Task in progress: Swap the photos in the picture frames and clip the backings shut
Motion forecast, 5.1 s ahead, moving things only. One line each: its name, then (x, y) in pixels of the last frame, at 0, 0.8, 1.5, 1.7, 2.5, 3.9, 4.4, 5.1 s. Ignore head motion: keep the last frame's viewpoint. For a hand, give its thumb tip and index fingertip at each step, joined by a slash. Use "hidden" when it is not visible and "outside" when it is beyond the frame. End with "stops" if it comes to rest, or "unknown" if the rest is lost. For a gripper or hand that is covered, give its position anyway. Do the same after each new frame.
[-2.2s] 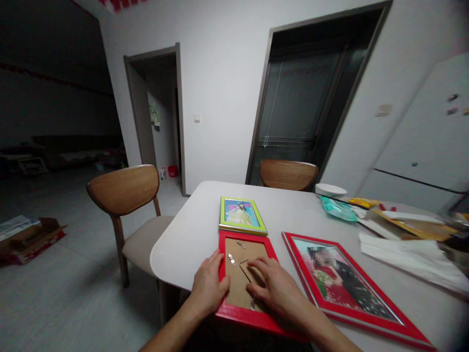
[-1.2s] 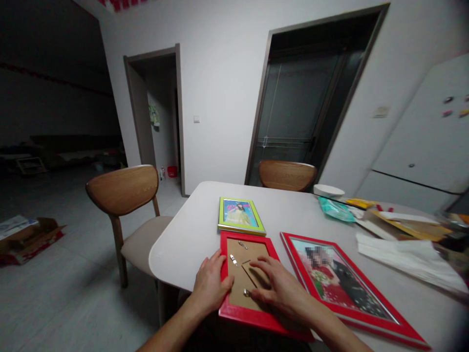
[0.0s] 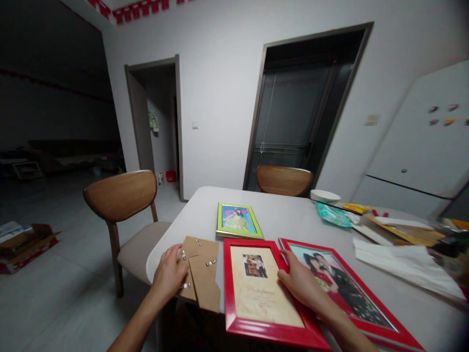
brown backing board with stand: (198, 272) (188, 266) (188, 266) (188, 266) (188, 266) (188, 266) (188, 266) (194, 266)
purple wedding photo with paper insert: (259, 284) (227, 262) (220, 273) (220, 273) (227, 239) (257, 279) stops
left hand: (187, 265)/(186, 246) (217, 273)/(217, 246) (206, 300)/(205, 266) (209, 308)/(221, 275) (210, 254)/(214, 241) (250, 344)/(254, 308) (239, 335)/(245, 295) (180, 291)/(183, 272)
right hand: (283, 268)/(280, 248) (287, 269)/(281, 251) (282, 278)/(276, 266) (272, 275)/(268, 261) (254, 274)/(246, 268) (264, 256)/(262, 260) (262, 262)/(264, 260) (204, 290)/(196, 268)

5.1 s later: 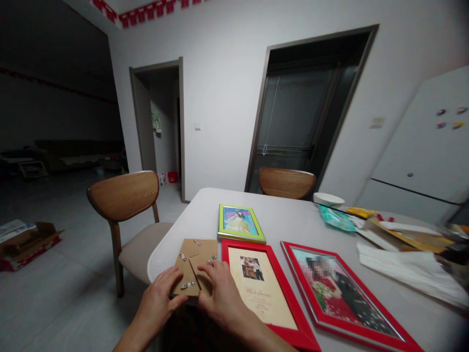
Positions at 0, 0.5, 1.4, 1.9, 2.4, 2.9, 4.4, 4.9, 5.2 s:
red picture frame: (260, 287) (260, 287) (255, 288) (255, 288) (255, 282) (254, 282) (258, 285) (285, 256) (324, 267)
brown backing board with stand: (196, 268) (254, 282) (255, 286) (256, 286) (257, 278) (254, 279) (257, 282) hidden hidden
purple wedding photo with paper insert: (257, 285) hidden hidden hidden hidden hidden hidden hidden (325, 265)
left hand: (181, 292)/(184, 273) (247, 315)/(250, 298) (244, 350)/(240, 308) (243, 337)/(241, 300) (245, 336)/(241, 309) (245, 338)/(241, 304) (259, 350)/(259, 308) (295, 294)/(283, 277) (313, 287)/(291, 249)
right hand: (205, 292)/(198, 269) (285, 307)/(271, 290) (272, 283)/(264, 274) (276, 282)/(272, 284) (258, 314)/(245, 315) (258, 320)/(246, 301) (258, 245)/(253, 248) (274, 269)/(264, 262) (338, 266)/(334, 252)

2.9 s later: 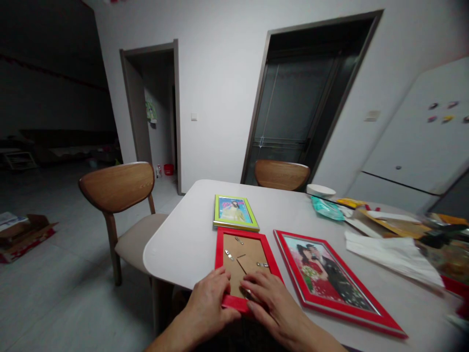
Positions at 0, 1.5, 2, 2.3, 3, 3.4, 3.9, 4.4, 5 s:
red picture frame: (246, 267) (250, 270) (278, 241) (313, 251) (318, 265) (326, 267) stops
purple wedding photo with paper insert: hidden hidden hidden (314, 249) (316, 264) (326, 266) stops
green picture frame: (234, 211) (234, 211) (234, 211) (234, 211) (234, 211) (236, 211) (250, 223) (243, 266) (239, 268)
blue portrait photo with paper insert: (234, 210) (234, 210) (234, 210) (234, 210) (234, 210) (235, 210) (247, 221) hidden hidden
left hand: (237, 317)/(234, 287) (249, 327)/(251, 290) (285, 275)/(274, 261) (301, 269)/(282, 235) (252, 251)/(245, 230) (225, 236)/(225, 220) (246, 234)/(238, 218) (222, 262)/(214, 238) (212, 273)/(208, 246)
right hand: (249, 301)/(239, 284) (251, 233)/(247, 236) (266, 254)/(257, 248) (326, 251)/(323, 238) (311, 240)/(308, 231) (253, 221)/(254, 220) (271, 220)/(266, 221) (229, 307)/(215, 281) (257, 260)/(251, 256)

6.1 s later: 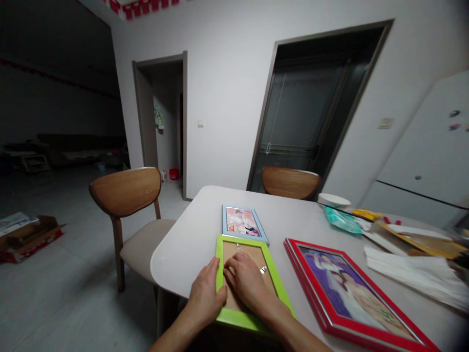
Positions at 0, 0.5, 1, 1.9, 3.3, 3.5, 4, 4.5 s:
green picture frame: (249, 280) (251, 282) (250, 281) (251, 280) (256, 285) (263, 284) (265, 275) (256, 285)
tan backing board with stand: (249, 274) (249, 277) (247, 276) (249, 278) (192, 270) (194, 270) (187, 270) (187, 270)
blue portrait photo with paper insert: hidden hidden hidden hidden (252, 283) (258, 280) (250, 257) (219, 273)
left hand: (222, 287)/(218, 260) (222, 289)/(218, 261) (221, 290)/(219, 262) (221, 289)/(219, 260) (179, 260)/(177, 248) (186, 258)/(182, 241) (263, 294)/(272, 262) (190, 286)/(193, 261)
right hand: (227, 268)/(227, 272) (237, 267)/(233, 268) (252, 305)/(246, 307) (241, 251)/(238, 250) (276, 274)/(272, 257) (281, 265)/(278, 247) (272, 252)/(275, 234) (279, 276)/(274, 262)

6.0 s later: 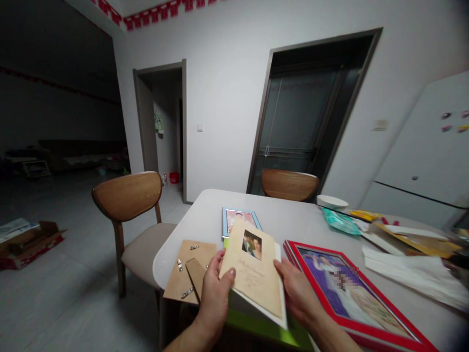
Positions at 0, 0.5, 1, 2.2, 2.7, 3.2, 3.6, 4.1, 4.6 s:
tan backing board with stand: (191, 272) (191, 272) (191, 272) (191, 272) (191, 272) (191, 272) (191, 272) (194, 271) (204, 261)
blue portrait photo with paper insert: (254, 268) (260, 280) (256, 280) (261, 280) (268, 280) (257, 279) (250, 277) (258, 280) (258, 280)
left hand: (233, 267)/(231, 253) (250, 324)/(247, 290) (252, 333)/(251, 293) (247, 324)/(250, 296) (244, 324)/(247, 291) (248, 325)/(251, 302) (249, 332)/(252, 300) (182, 300)/(189, 275) (191, 282)/(195, 260)
right hand: (271, 260)/(264, 254) (273, 266)/(259, 258) (270, 264)/(265, 260) (272, 266)/(272, 250) (280, 268)/(278, 252) (270, 265)/(267, 254) (253, 277)/(253, 264) (209, 288)/(207, 274) (220, 286)/(211, 267)

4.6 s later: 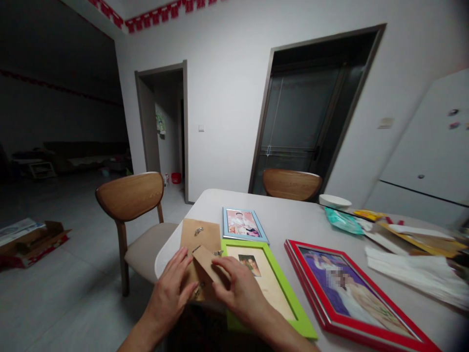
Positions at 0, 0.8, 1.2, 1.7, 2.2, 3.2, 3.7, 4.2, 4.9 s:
green picture frame: (260, 286) (260, 286) (254, 284) (251, 280) (249, 279) (248, 281) (248, 281) (245, 279) (242, 280)
tan backing board with stand: (202, 258) (255, 281) (252, 278) (250, 277) (250, 276) (250, 279) stops
left hand: (191, 280)/(195, 259) outside/(257, 290) (250, 335)/(247, 313) (239, 324)/(241, 308) (243, 327)/(240, 305) (242, 328)/(242, 293) stops
right hand: (219, 284)/(210, 265) (277, 298)/(267, 286) (269, 304)/(258, 288) (266, 274)/(262, 274) (269, 279)/(263, 275) (270, 271)/(268, 275) (272, 264)/(269, 258) (238, 250)/(236, 253) (239, 245)/(239, 248)

